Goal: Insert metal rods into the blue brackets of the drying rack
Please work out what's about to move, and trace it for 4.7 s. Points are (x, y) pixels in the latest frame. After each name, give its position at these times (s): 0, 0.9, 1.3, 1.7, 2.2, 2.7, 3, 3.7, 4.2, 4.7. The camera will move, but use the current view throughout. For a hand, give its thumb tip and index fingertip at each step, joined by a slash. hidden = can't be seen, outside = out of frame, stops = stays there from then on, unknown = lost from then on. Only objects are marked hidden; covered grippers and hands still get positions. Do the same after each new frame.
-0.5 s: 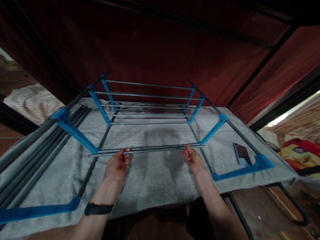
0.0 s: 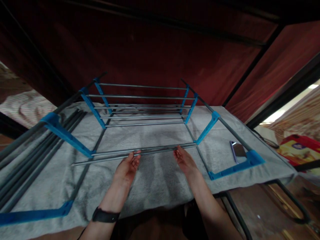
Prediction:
gray metal rod: (140, 154) (142, 153) (143, 156) (151, 154) (152, 153) (145, 151) (136, 148) (141, 128) (163, 146) (153, 150)
left hand: (135, 155)/(135, 152) (136, 150)/(135, 152) (139, 155)/(138, 154) (136, 154)/(134, 154) (145, 153)/(143, 153) (154, 151)/(153, 145) (155, 150)/(153, 138) (136, 149)/(139, 133) (156, 154)/(159, 147) (151, 155)/(153, 151)
right hand: (178, 147)/(180, 149) (180, 148)/(182, 150) (179, 150)/(182, 149) (186, 149)/(187, 147) (184, 149)/(184, 147) (177, 151)/(178, 149) (172, 151)/(171, 152) (171, 150)/(170, 149) (174, 147)/(173, 146) (191, 140)/(188, 140)

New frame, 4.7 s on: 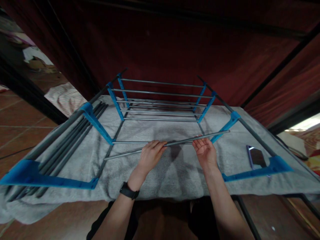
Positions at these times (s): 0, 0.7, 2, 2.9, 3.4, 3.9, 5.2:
gray metal rod: (167, 144) (164, 146) (173, 145) (176, 143) (174, 144) (173, 144) (167, 143)
left hand: (165, 148)/(167, 145) (161, 149)/(164, 145) (149, 148)/(153, 144) (129, 141)/(129, 135) (127, 138)/(123, 136) (130, 139)/(129, 138) (132, 139)/(131, 138)
right hand: (206, 138)/(202, 138) (214, 139)/(222, 135) (221, 148)/(230, 144) (222, 150)/(230, 146) unknown

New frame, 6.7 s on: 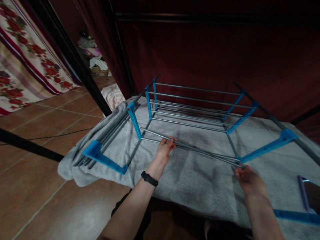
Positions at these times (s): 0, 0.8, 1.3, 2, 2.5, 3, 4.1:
gray metal rod: (185, 146) (186, 145) (184, 142) (193, 145) (198, 152) (194, 151) (184, 149)
left hand: (174, 139)/(171, 139) (179, 138)/(176, 138) (182, 138)/(180, 138) (173, 133)/(172, 135) (153, 134)/(151, 132) (144, 138)/(146, 137) (146, 140)/(146, 139)
right hand: (242, 169)/(246, 167) (241, 178)/(242, 171) (233, 176)/(236, 170) (251, 174)/(259, 177) unknown

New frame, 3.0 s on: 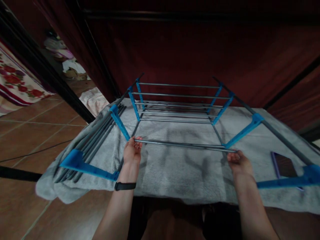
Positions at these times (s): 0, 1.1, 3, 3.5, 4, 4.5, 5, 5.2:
gray metal rod: (184, 145) (174, 145) (180, 144) (174, 141) (170, 137) (165, 135) (160, 133) (158, 132)
left hand: (133, 140)/(134, 139) (135, 142)/(135, 141) (157, 135)/(156, 137) (162, 134)/(160, 134) (165, 133)/(163, 132) (166, 133)/(165, 131) stops
right hand: (235, 152)/(238, 153) (228, 148)/(233, 149) unknown

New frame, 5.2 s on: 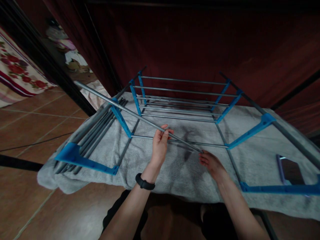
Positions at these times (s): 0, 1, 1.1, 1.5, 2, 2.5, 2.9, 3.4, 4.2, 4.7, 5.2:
gray metal rod: (159, 128) (155, 116) (155, 116) (159, 114) (165, 112) (181, 113) (193, 120) (194, 124) (187, 130) (184, 137) (182, 144)
left hand: (169, 131)/(167, 127) (174, 134)/(173, 130) (174, 134)/(173, 129) (173, 134)/(173, 129) (172, 134)/(173, 128) (176, 135)/(178, 133) (179, 139)/(180, 141) (176, 140)/(175, 143) (166, 140)/(162, 148) (164, 142)/(160, 150) (164, 146)/(158, 154)
right hand: (201, 154)/(203, 152) (186, 157)/(186, 154) (185, 158)/(185, 156) (184, 160)/(182, 157) (185, 158)/(183, 155) (189, 154)/(187, 152) (196, 150)/(194, 149) (201, 148)/(200, 146) (207, 146)/(206, 144) (215, 144)/(215, 142) (233, 140)/(229, 141)

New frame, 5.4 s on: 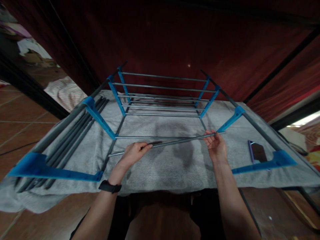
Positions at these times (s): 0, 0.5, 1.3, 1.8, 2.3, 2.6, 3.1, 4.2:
gray metal rod: (167, 143) (169, 145) (178, 147) (181, 149) (180, 149) (178, 147) (169, 145) (169, 143)
left hand: (152, 146)/(146, 155) (152, 150)/(151, 151) (151, 152)/(155, 150) (155, 155)/(158, 153) (152, 153)/(155, 153) (144, 151)/(149, 150) (132, 148)/(137, 149) (118, 141)/(117, 138)
right hand: (215, 133)/(213, 133) (214, 139)/(214, 138) (222, 146)/(222, 141) (223, 148)/(224, 143) unknown

